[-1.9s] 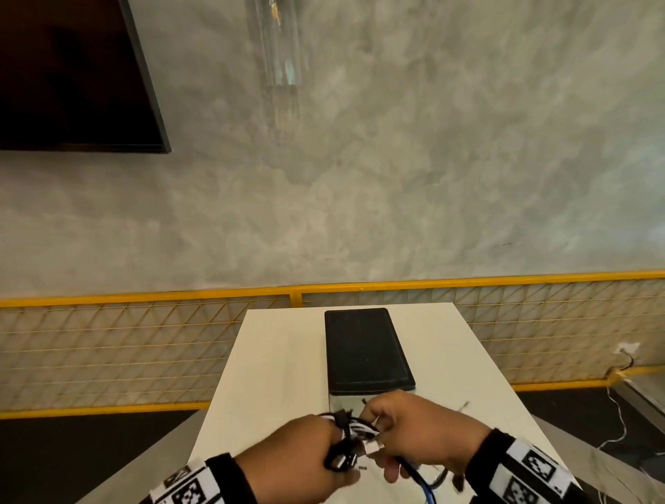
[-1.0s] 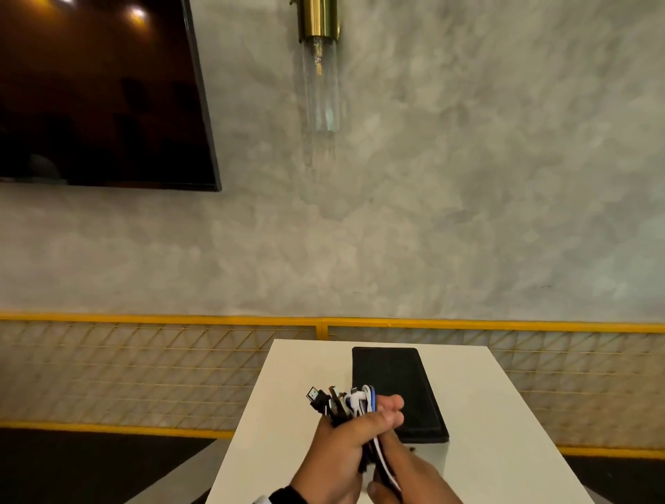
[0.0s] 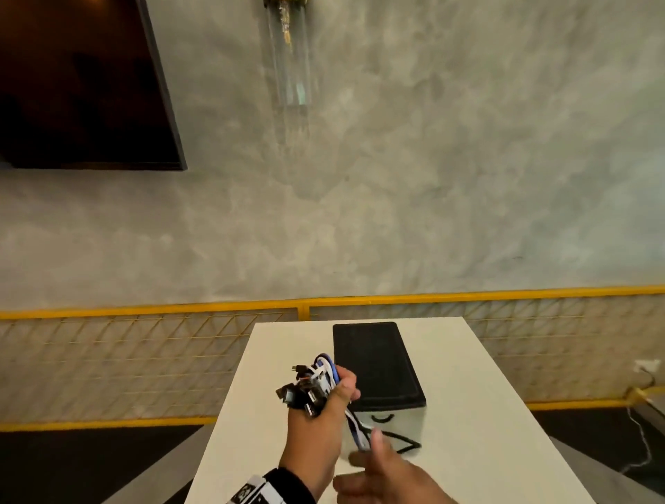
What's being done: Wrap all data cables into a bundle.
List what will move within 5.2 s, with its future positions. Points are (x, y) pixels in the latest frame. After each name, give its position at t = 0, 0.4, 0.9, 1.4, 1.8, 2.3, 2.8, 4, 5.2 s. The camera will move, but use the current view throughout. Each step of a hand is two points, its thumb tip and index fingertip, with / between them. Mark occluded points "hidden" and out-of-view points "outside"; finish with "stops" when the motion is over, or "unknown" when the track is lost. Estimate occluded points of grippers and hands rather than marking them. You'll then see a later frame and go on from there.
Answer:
bundle of black, white and blue data cables: (322, 390) (368, 451) (377, 471) (393, 452) (396, 452) (394, 452) (394, 461) (364, 393) (378, 492)
left hand: (345, 380)/(348, 379) (392, 451)/(391, 461) (388, 500)/(407, 494) (414, 450)/(430, 436) (402, 447)/(404, 420) (401, 444)/(385, 426) (404, 463)/(398, 429) (367, 385)/(367, 373) (389, 498)/(398, 444)
right hand: (359, 431)/(344, 473) (377, 431)/(351, 445) (381, 430)/(384, 469) (386, 425)/(376, 413) (382, 419)/(385, 413) (382, 415)/(380, 413) (391, 427)/(378, 427) (403, 426)/(337, 486) outside/(353, 474)

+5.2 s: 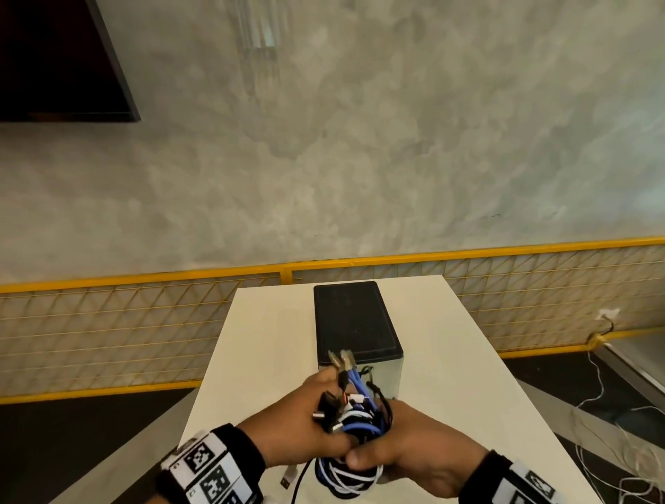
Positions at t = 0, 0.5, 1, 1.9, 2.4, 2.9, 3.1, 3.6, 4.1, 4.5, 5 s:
bundle of black, white and blue data cables: (351, 434) (359, 431) (368, 452) (330, 360) (351, 438) (365, 450) (364, 440) (356, 459) (348, 463) (345, 469) (362, 449)
left hand: (361, 439)/(371, 391) (370, 449)/(375, 378) (375, 475)/(398, 404) (325, 357)/(328, 353) (354, 433)/(356, 416) (376, 444)/(383, 423) (373, 429)/(379, 404) (372, 444)/(376, 415) (358, 445)/(366, 426) (352, 458)/(363, 441) (371, 444)/(381, 422)
right hand: (346, 463)/(327, 420) (372, 472)/(339, 445) (380, 488)/(350, 451) (360, 416)/(345, 445) (429, 399)/(411, 400) (356, 412)/(345, 411) (365, 407)/(350, 400) (363, 406)/(347, 395) (366, 387)/(333, 397) (361, 405)/(348, 402) (361, 395)/(346, 407)

